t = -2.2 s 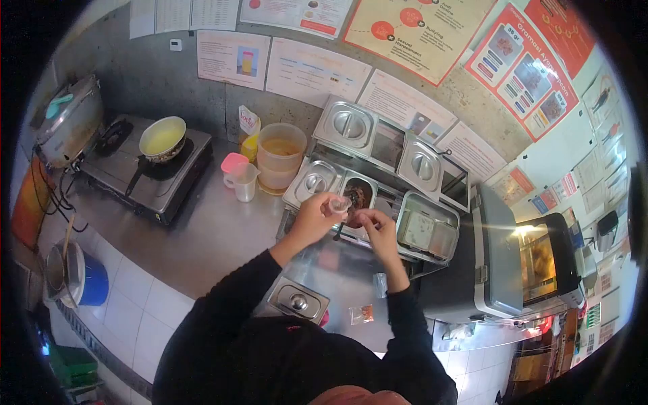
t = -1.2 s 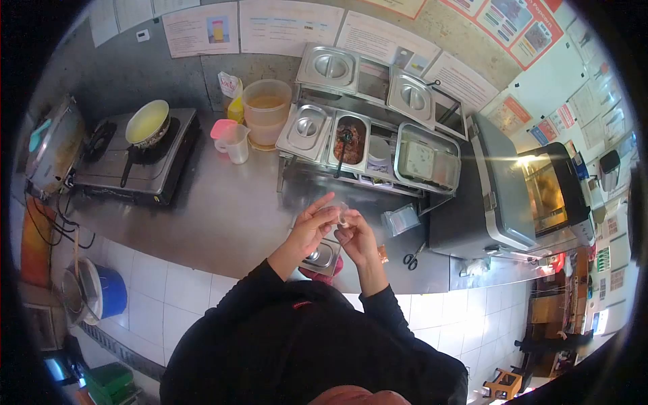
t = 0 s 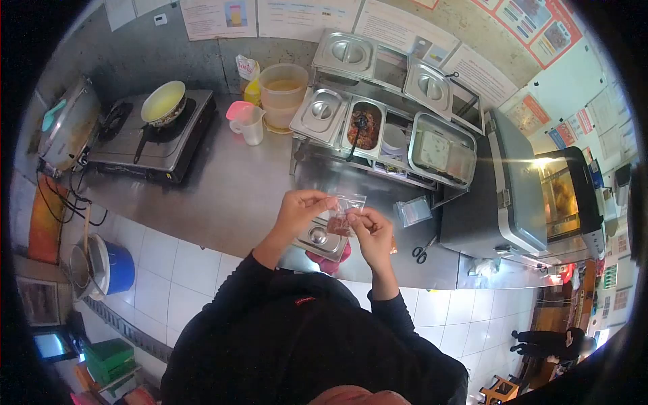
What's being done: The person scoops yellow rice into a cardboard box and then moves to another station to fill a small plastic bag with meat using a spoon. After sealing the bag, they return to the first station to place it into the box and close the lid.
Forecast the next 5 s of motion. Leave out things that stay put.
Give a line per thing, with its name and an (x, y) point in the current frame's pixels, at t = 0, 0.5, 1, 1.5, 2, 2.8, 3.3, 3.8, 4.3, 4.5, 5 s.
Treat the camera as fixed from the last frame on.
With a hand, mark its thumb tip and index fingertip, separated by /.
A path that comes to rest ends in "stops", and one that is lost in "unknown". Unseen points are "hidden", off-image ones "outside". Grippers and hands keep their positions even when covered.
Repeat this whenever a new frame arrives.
small clear plastic bag of meat: (343, 216) (339, 225) (333, 227) (289, 218) (256, 221) (235, 229) (291, 217) (391, 277) (459, 329) (473, 309) (512, 305)
small clear plastic bag of meat: (393, 246) (393, 246) (393, 246) (393, 246) (393, 246) (393, 246) (384, 243) (444, 289) (467, 342) (495, 333) (459, 374)
steel pan lid: (321, 239) (321, 239) (321, 239) (319, 236) (370, 198) (370, 121) (370, 121) (370, 121) (370, 121) hidden hidden
left hand: (335, 200)/(335, 200) (337, 207)/(338, 208) (335, 208)/(333, 212) (288, 187)/(294, 192) (250, 192)/(258, 199) (227, 205)/(235, 213) (298, 184)/(300, 194) (419, 263)/(422, 262) (484, 328)/(484, 329) (494, 308)/(493, 310) (528, 303)/(526, 304)
right hand: (352, 213)/(348, 211) (355, 218)/(353, 218) (354, 217)/(351, 221) (354, 226)/(356, 227) (394, 193)/(396, 192) (395, 161)/(398, 155) (389, 241)/(390, 239) (451, 288)/(447, 290) (469, 341)/(469, 339) (496, 333)/(494, 329) (461, 368)/(458, 370)

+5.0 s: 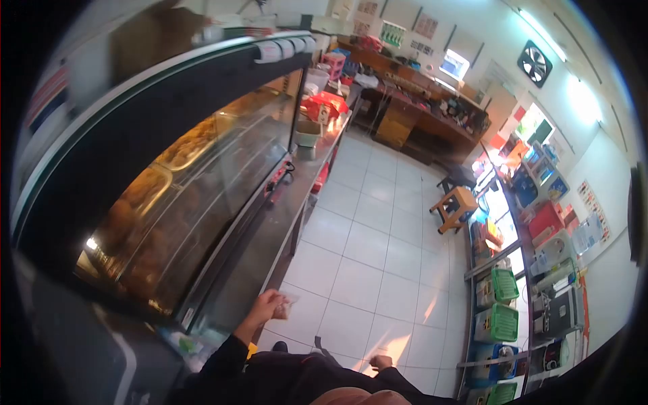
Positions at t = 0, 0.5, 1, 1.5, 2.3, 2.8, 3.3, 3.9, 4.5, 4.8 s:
small clear plastic bag of meat: (283, 306) (374, 216) (331, 146) (330, 97) (335, 109) stops
small clear plastic bag of meat: (378, 356) (376, 238) (368, 145) (368, 111) (342, 100) (339, 100) (339, 100) hidden hidden hidden
left hand: (282, 295)/(284, 296) (379, 196)/(378, 199) (335, 134)/(334, 137) (335, 87)/(333, 89) (340, 97)/(336, 97) (356, 110)/(354, 114) (352, 97)/(343, 99) (339, 109)/(336, 112) stops
right hand: (370, 356)/(370, 360) (386, 317)/(388, 320) (368, 144)/(365, 146) (368, 109)/(366, 110) (345, 100)/(341, 99) (358, 105)/(355, 106) (330, 85)/(325, 83) (332, 100)/(330, 102) (343, 95)/(341, 100) (342, 101)/(342, 106)

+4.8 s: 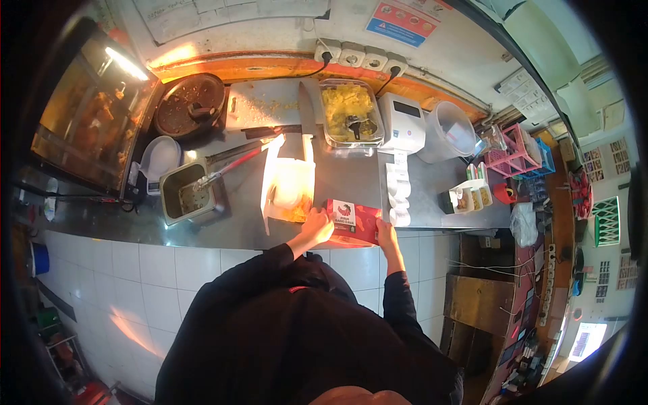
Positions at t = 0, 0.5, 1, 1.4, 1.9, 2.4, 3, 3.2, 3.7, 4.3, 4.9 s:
red cardboard meal box: (353, 224) (351, 226) (352, 227) (350, 226) (352, 212) (350, 176) stops
red cardboard meal box: (290, 189) (290, 189) (290, 189) (290, 189) (290, 189) (291, 185) (290, 212) (291, 217) (292, 217) (297, 219) (358, 166)
left hand: (331, 214)/(325, 215) (332, 209)/(325, 205) (335, 211)/(328, 209) (333, 211)/(328, 202) (332, 220)/(321, 199) (301, 220)/(286, 200) (264, 213)/(260, 204) (259, 210)/(263, 207) (260, 205)/(264, 208) (269, 204)/(269, 202) (341, 157)/(337, 154)
right hand: (375, 217)/(371, 221) (375, 216)/(380, 208) (377, 216)/(380, 211) (375, 216)/(379, 211) (350, 211)/(368, 193) (298, 140)/(304, 121) (299, 199)/(307, 186) (312, 205)/(317, 197) (317, 205)/(312, 205) (321, 206)/(327, 198) (389, 169)/(384, 171)

